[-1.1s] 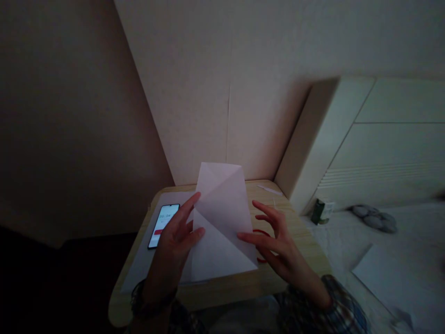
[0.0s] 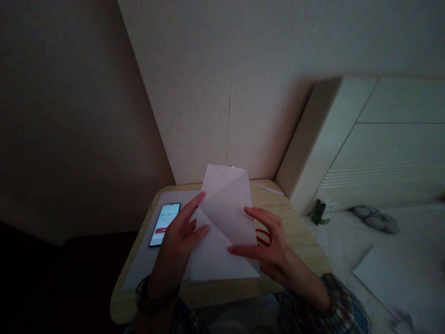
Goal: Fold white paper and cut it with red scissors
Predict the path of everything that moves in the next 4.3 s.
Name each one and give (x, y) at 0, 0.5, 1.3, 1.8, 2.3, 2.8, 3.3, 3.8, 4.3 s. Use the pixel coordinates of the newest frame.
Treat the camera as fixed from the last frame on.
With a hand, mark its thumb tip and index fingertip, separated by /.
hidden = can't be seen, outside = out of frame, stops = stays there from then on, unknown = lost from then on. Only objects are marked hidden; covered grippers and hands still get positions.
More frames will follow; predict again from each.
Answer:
creased white paper: (225, 223) (227, 223) (236, 202) (239, 198) (234, 202) (236, 201) (237, 203) stops
left hand: (211, 223)/(203, 195) (211, 222)/(206, 197) (216, 224)/(215, 200) (225, 228)/(225, 203) (217, 220)/(217, 201) (216, 221)/(212, 202) (215, 219)/(213, 202) (212, 219)/(212, 204) (212, 222)/(211, 206)
right hand: (248, 254)/(230, 252) (245, 258)/(227, 255) (234, 247)/(230, 248) (227, 229)/(233, 221) (231, 225)/(242, 214) (244, 222)/(244, 214) (244, 220)/(244, 215) (244, 221)/(245, 214) (247, 220)/(246, 217)

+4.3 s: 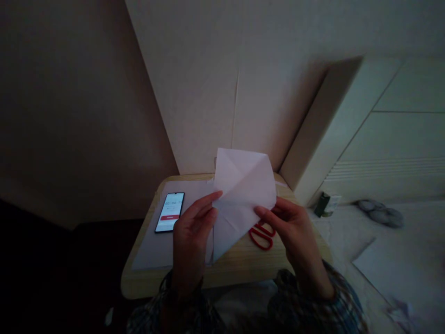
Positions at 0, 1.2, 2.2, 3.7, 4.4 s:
creased white paper: (241, 193) (236, 194) (231, 189) (218, 180) (208, 175)
left hand: (218, 209)/(217, 194) (229, 213)/(212, 192) (223, 209)/(212, 200) (213, 201)/(202, 194) (210, 199)/(200, 192)
right hand: (253, 208)/(252, 205) (244, 207)/(246, 205) (245, 205)/(243, 215) (232, 223)/(231, 245) (234, 223)/(237, 242)

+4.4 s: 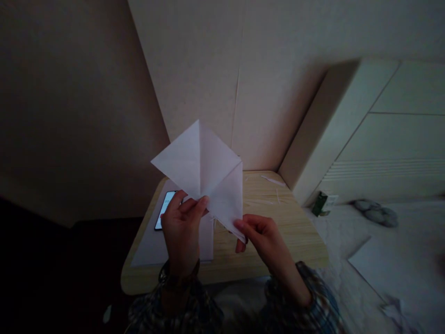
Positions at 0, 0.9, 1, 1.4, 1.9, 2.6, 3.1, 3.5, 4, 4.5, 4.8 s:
creased white paper: (207, 173) (222, 180) (227, 184) (235, 196) (246, 205) (238, 217) (236, 223) (236, 225) (239, 222) stops
left hand: (209, 196)/(200, 189) (221, 204)/(213, 197) (222, 205)/(214, 197) (223, 213)/(219, 202) (229, 216)/(227, 204) (231, 216)/(228, 211) (226, 218)/(230, 206) (227, 220)/(228, 208) (230, 220)/(230, 214) (232, 223)/(229, 207) (233, 220)/(230, 208)
right hand: (233, 220)/(235, 238) (248, 191)/(248, 189) (250, 189)/(255, 194) (254, 191)/(253, 180) (251, 186)/(252, 177) (254, 195)/(246, 190) (256, 209)/(235, 202) (252, 213)/(233, 201) (241, 210)/(239, 199) (240, 208)/(240, 206) (239, 210)/(240, 206)

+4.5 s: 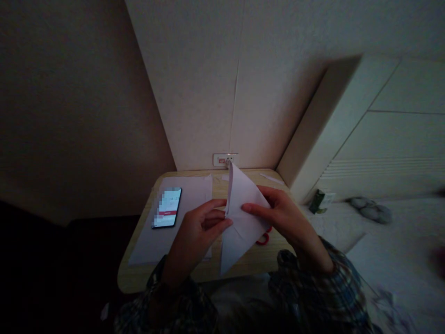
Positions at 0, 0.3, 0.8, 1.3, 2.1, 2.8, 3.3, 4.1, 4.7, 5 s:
creased white paper: (242, 218) (242, 219) (241, 218) (239, 215) (231, 215) (237, 224) (240, 231) (241, 237) (226, 213) (224, 210)
left hand: (232, 221)/(229, 205) (233, 218)/(230, 206) (234, 217)/(233, 217) (232, 214)/(228, 215) (220, 210)/(218, 213) (225, 215)/(223, 218) (228, 221)/(227, 222) (230, 227)/(228, 229) (215, 208)/(212, 211) (212, 204)/(208, 206)
right hand: (240, 206)/(241, 204) (240, 209)/(240, 204) (239, 212)/(240, 204) (238, 211)/(237, 200) (247, 209)/(249, 217) (243, 198)/(251, 206) (240, 197)/(244, 199) (246, 183)/(256, 193) (242, 204)/(250, 220) (245, 201)/(251, 219)

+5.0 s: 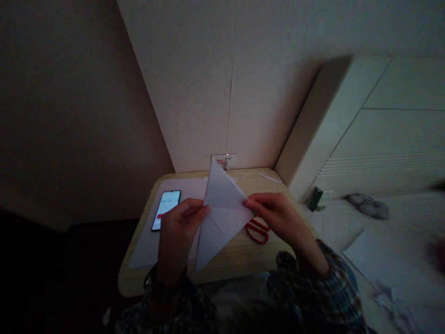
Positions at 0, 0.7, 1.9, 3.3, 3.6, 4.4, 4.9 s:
creased white paper: (222, 212) (233, 200) (228, 217) (229, 219) (231, 226) (228, 242) (227, 220)
left hand: (210, 207)/(207, 209) (205, 203)/(195, 184) (222, 206)/(216, 207) (230, 220)/(225, 208) (231, 219)/(224, 209) (207, 196)/(205, 195) (228, 214)/(225, 205)
right hand: (242, 203)/(249, 220) (251, 192)/(253, 201) (247, 195)/(246, 191) (240, 212)/(249, 227) (238, 216)/(250, 232) (239, 230)/(248, 244) (238, 214)/(243, 227)

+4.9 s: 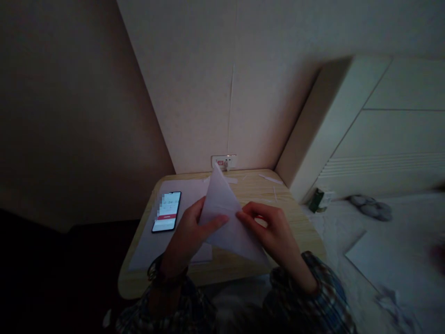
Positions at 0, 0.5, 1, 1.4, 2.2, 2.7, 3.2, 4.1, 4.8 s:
creased white paper: (227, 220) (219, 220) (218, 220) (217, 222) (225, 219) (230, 223) (230, 224) (234, 227) (233, 223)
red scissors: hidden hidden (250, 222) (259, 211) (261, 218) stops
left hand: (227, 213)/(224, 204) (220, 214)/(197, 178) (216, 214)/(216, 198) (216, 215)/(215, 199) (222, 211)/(221, 197) (224, 213)/(226, 199) (226, 212)/(227, 198) (228, 217)/(230, 201) (230, 217)/(228, 196)
right hand: (237, 213)/(242, 227) (251, 227)/(250, 226) (256, 229)/(254, 227) (257, 221)/(254, 214) (256, 223)/(246, 230) (252, 226)/(251, 238) (253, 225)/(254, 242) (254, 225)/(253, 240) (255, 222)/(257, 243)

